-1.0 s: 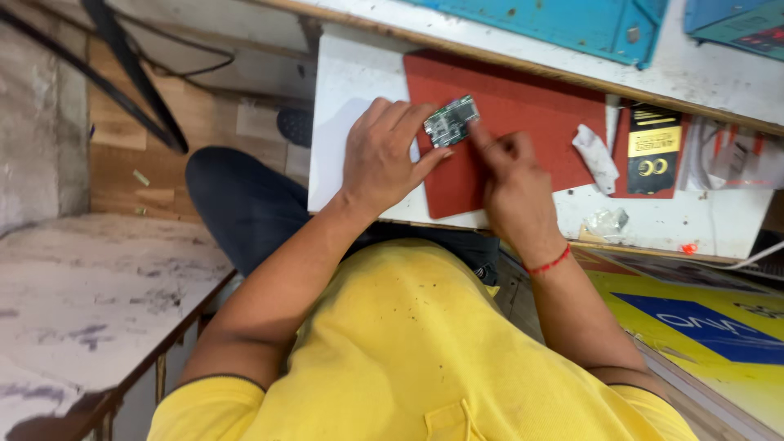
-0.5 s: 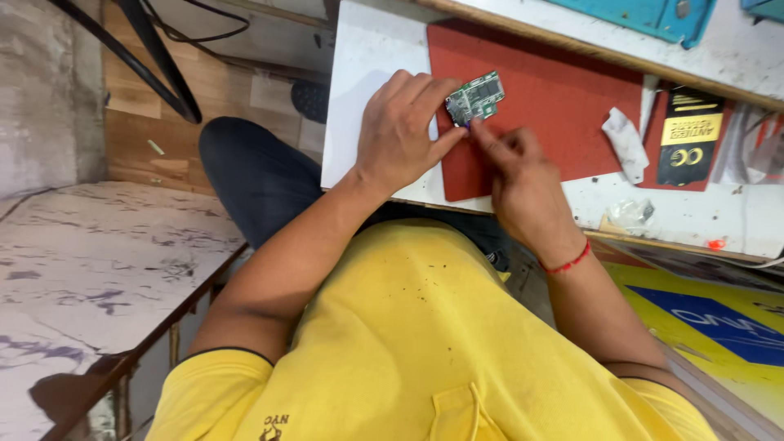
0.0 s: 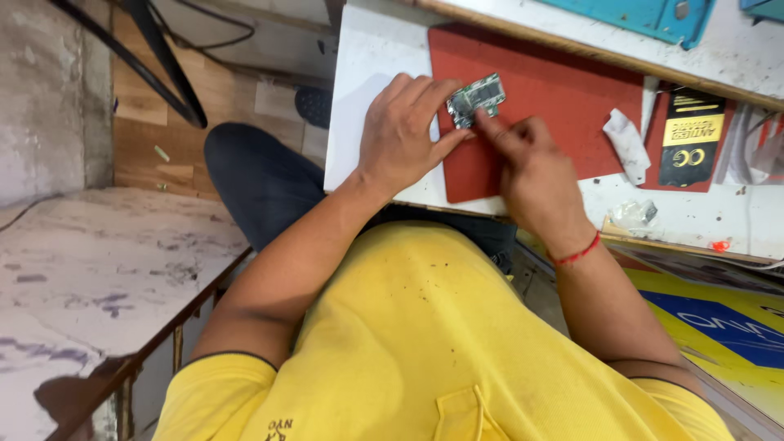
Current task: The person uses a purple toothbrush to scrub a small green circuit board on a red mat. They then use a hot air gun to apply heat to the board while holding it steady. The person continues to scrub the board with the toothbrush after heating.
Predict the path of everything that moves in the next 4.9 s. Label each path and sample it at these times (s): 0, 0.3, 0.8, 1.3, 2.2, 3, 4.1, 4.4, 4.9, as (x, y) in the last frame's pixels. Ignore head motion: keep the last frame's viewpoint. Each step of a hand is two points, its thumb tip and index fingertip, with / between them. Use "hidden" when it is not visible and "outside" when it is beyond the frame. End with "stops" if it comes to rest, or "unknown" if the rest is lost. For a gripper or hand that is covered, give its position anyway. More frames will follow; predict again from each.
purple toothbrush: (480, 119) (507, 98) (500, 110) (496, 99) (508, 94) (497, 111) (475, 130) (490, 114) (503, 97)
right hand: (517, 157)/(485, 111) (520, 153)/(491, 109) (512, 164)/(484, 119) (511, 155)/(486, 108) (518, 151)/(496, 102) (526, 162)/(503, 109) (521, 161)/(491, 116) (521, 150)/(492, 112) (526, 147)/(497, 104)

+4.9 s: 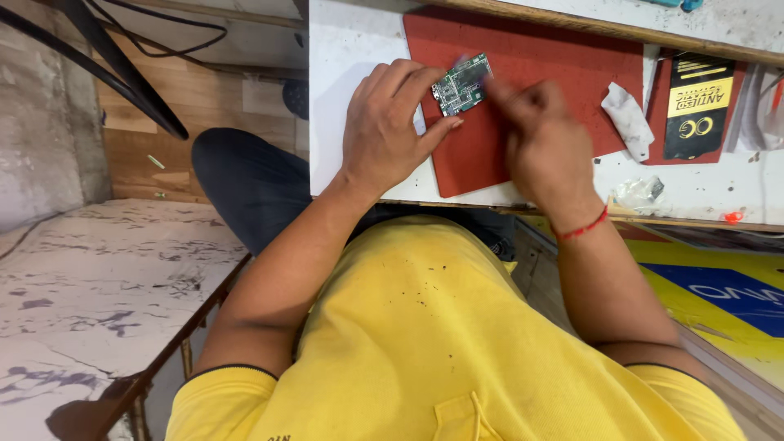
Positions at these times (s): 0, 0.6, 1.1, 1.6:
purple toothbrush: (485, 81) (465, 105) (472, 98) (492, 88)
right hand: (513, 131)/(479, 89) (511, 131)/(479, 89) (510, 126)/(478, 85) (524, 131)/(504, 86)

